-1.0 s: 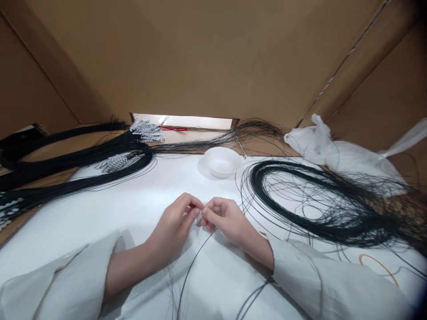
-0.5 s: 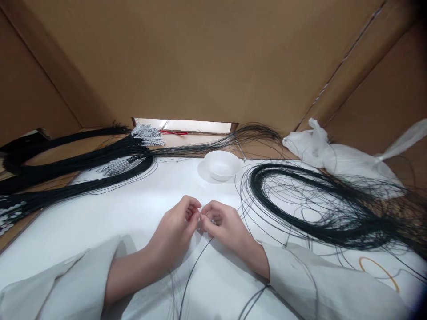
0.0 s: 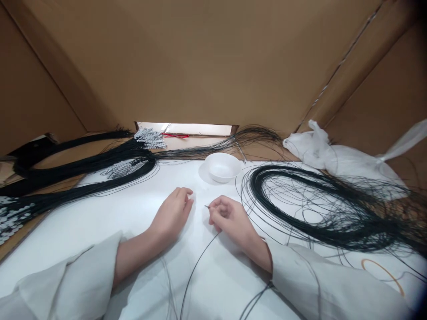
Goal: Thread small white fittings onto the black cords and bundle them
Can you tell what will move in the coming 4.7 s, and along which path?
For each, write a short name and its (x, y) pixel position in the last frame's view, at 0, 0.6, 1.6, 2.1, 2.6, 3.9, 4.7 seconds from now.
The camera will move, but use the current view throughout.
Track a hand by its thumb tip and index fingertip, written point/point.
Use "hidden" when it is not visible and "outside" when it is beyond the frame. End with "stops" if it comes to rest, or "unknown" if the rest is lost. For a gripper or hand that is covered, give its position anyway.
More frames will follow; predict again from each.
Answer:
left hand: (192, 200)/(194, 196) (203, 206)/(205, 209) (207, 212)/(208, 214) (207, 212)/(210, 215) (205, 211)/(208, 213) (200, 210)/(208, 213) (198, 198)/(202, 194)
right hand: (212, 213)/(210, 211) (210, 212)/(211, 215) (210, 218)/(213, 219) (210, 218)/(212, 219) (210, 219)/(208, 222) (205, 212)/(206, 216) (213, 213)/(209, 209)

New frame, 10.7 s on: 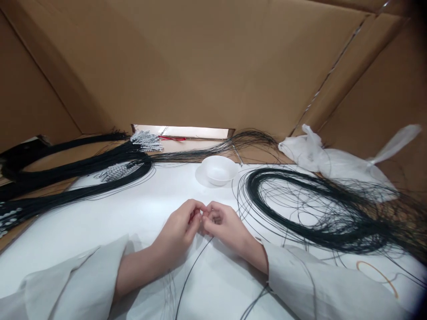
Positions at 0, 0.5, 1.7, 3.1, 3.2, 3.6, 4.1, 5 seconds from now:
left hand: (201, 214)/(206, 215) (196, 197)/(198, 190) (202, 216)/(204, 216) (204, 213)/(205, 216) stops
right hand: (204, 221)/(204, 221) (207, 212)/(208, 212) (202, 218)/(203, 224) (204, 218)/(205, 224) stops

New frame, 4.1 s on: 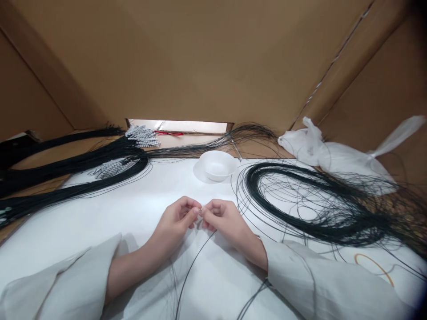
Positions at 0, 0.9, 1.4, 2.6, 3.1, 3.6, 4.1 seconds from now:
left hand: (201, 207)/(202, 210) (202, 209)/(204, 210) (203, 209)/(203, 211) (196, 211)/(203, 208) (199, 212)/(204, 208) (199, 215)/(202, 209) (198, 192)/(201, 186)
right hand: (202, 214)/(203, 218) (204, 214)/(205, 218) (204, 215)/(205, 218) (200, 212)/(199, 219) (201, 214)/(201, 213) (204, 221)/(205, 217) (206, 204)/(209, 208)

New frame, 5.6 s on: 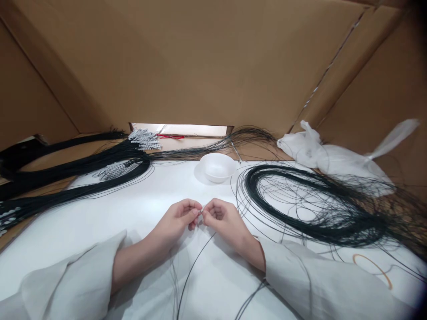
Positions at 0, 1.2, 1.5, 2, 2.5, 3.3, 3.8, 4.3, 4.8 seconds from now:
left hand: (203, 211)/(203, 212) (200, 209)/(200, 208) (201, 209)/(202, 208) (205, 210)/(204, 211) (204, 209)/(202, 209) (204, 210)/(202, 208) (202, 210)/(204, 210) (198, 215)/(203, 215) (195, 214)/(201, 212)

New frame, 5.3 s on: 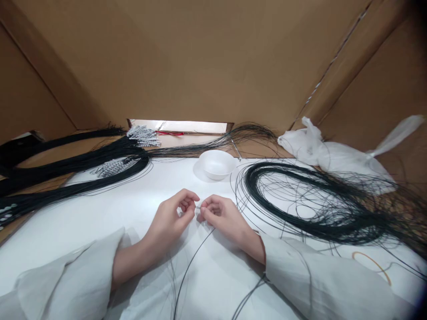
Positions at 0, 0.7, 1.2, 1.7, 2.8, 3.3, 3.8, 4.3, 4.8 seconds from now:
single black cord: (193, 255) (194, 255) (194, 253) (194, 253) (191, 254) (191, 254) (190, 254) (191, 252) (190, 245)
left hand: (194, 208)/(200, 203) (200, 201)/(204, 203) (205, 203)/(204, 205) (204, 203)/(200, 205) (196, 207)/(197, 207) (197, 208)/(200, 207) (196, 206)/(200, 206) (197, 205)/(200, 201) (181, 191)/(184, 192)
right hand: (202, 211)/(202, 212) (201, 209)/(201, 210) (201, 203)/(201, 214) (202, 206)/(198, 213) (206, 206)/(203, 205) (208, 211)/(203, 213) (205, 210)/(202, 210) (207, 206)/(203, 208) (210, 201)/(208, 197)

